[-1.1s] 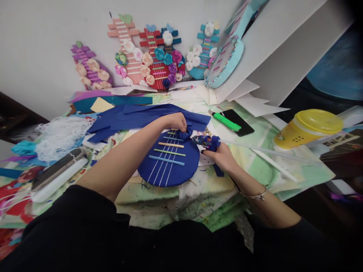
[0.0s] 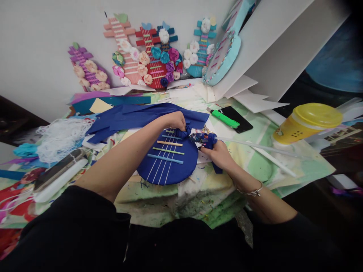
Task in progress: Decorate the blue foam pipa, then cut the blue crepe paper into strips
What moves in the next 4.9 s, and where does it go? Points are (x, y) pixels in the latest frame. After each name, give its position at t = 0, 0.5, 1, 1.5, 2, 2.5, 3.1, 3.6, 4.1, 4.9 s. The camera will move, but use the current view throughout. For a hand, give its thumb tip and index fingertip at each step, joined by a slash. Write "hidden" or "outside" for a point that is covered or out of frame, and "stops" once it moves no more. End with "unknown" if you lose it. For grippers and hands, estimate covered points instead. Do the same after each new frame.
blue foam pipa with blue paper flower: (168, 153) (168, 153) (168, 153) (168, 153) (167, 153) (168, 152) (169, 152) (169, 159) (169, 159) (175, 161)
blue hot glue gun: (205, 139) (206, 140) (210, 141) (214, 142) (221, 140) (218, 144) (224, 133) (207, 129) (193, 131) (195, 130)
left hand: (184, 131)/(184, 131) (184, 132)/(184, 132) (185, 133)/(184, 132) (185, 133)/(185, 133) (186, 131)/(184, 132) (182, 120)/(183, 119) (154, 140)/(152, 144) (152, 148)/(145, 147) (172, 143)/(177, 130) (178, 144)/(181, 135)
right hand: (201, 148)/(200, 143) (202, 148)/(202, 145) (205, 150)/(205, 146) (209, 151)/(208, 147) (213, 150)/(213, 146) (209, 153)/(210, 148) (206, 144)/(213, 141) (192, 139)/(196, 132) (187, 141)/(191, 131) (186, 140)/(191, 127)

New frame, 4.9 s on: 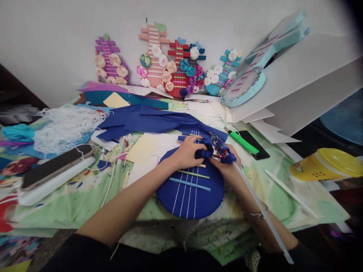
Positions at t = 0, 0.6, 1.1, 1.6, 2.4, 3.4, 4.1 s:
blue hot glue gun: (222, 150) (231, 153) (239, 155) (233, 172) (232, 174) (232, 174) (234, 170)
left hand: (202, 160)/(206, 152) (203, 154)/(206, 154) (203, 153)/(205, 154) (204, 156)/(203, 156) (202, 154)/(202, 158) (203, 155)/(206, 153) (184, 145)/(174, 146)

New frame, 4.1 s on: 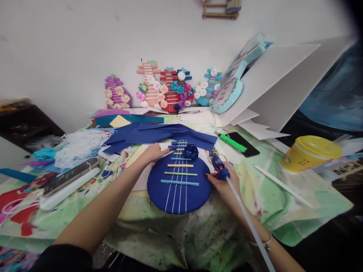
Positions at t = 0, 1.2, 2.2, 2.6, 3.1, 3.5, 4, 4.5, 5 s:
blue foam pipa with blue paper flower: (180, 176) (186, 155) (189, 160) (189, 162) (190, 160) stops
blue hot glue gun: (218, 165) (224, 154) (205, 167) (204, 166) (206, 166) (203, 169) (199, 171) (195, 163) (193, 161)
left hand: (174, 150)/(166, 151) (188, 180)/(190, 171) (173, 163)/(176, 158) (178, 162)/(177, 157) (180, 162)/(179, 160) (176, 157)/(177, 158) (177, 158)/(178, 159) (176, 155)/(178, 155) (175, 154)/(177, 154)
right hand: (209, 173)/(215, 167) (209, 161)/(212, 156) (195, 174)/(198, 169) (195, 173)/(198, 167) (195, 172)/(199, 167) (194, 175)/(197, 174) (196, 177)/(199, 180) (191, 170)/(192, 170) (189, 167)/(188, 164)

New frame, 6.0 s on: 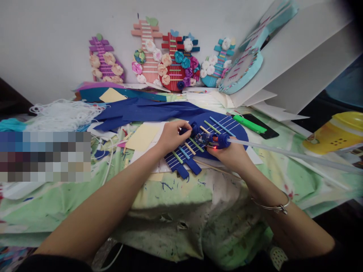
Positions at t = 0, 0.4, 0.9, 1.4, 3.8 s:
blue hot glue gun: (214, 140) (215, 140) (222, 143) (243, 146) (264, 128)
left hand: (190, 131)/(192, 131) (190, 131)/(192, 131) (192, 132)/(193, 133) (194, 130)/(195, 136) (190, 143)/(189, 135)
right hand: (208, 147)/(206, 145) (209, 147)/(208, 146) (214, 150)/(215, 148) (227, 153)/(227, 144) (242, 138)/(249, 130)

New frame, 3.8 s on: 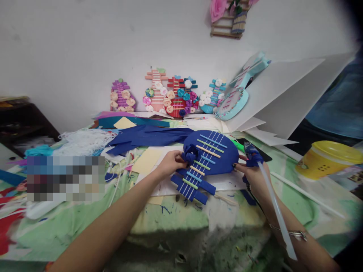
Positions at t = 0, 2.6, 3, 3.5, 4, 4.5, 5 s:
blue hot glue gun: (252, 155) hidden (235, 162) (217, 159) stops
left hand: (188, 167)/(187, 160) (192, 153)/(190, 155) stops

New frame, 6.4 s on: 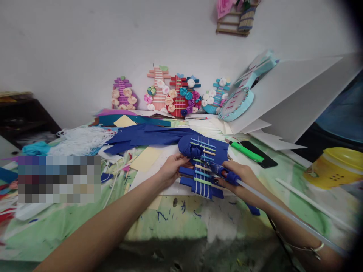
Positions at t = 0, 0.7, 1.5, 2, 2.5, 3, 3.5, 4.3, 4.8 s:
blue hot glue gun: (224, 173) (271, 162) (272, 171) stops
left hand: (193, 157)/(189, 160) (194, 164)/(193, 159) (193, 167)/(191, 158) (191, 163)/(190, 157) (191, 162)/(191, 158) (193, 163)/(191, 160) (194, 166)/(192, 161) (197, 161)/(191, 161) (195, 158)/(191, 161)
right hand: (218, 177)/(224, 177) (267, 170)/(274, 170) (199, 146)/(193, 150) (197, 148)/(200, 158) (198, 149)/(197, 150) (198, 153)/(195, 155) (198, 155)/(194, 159) stops

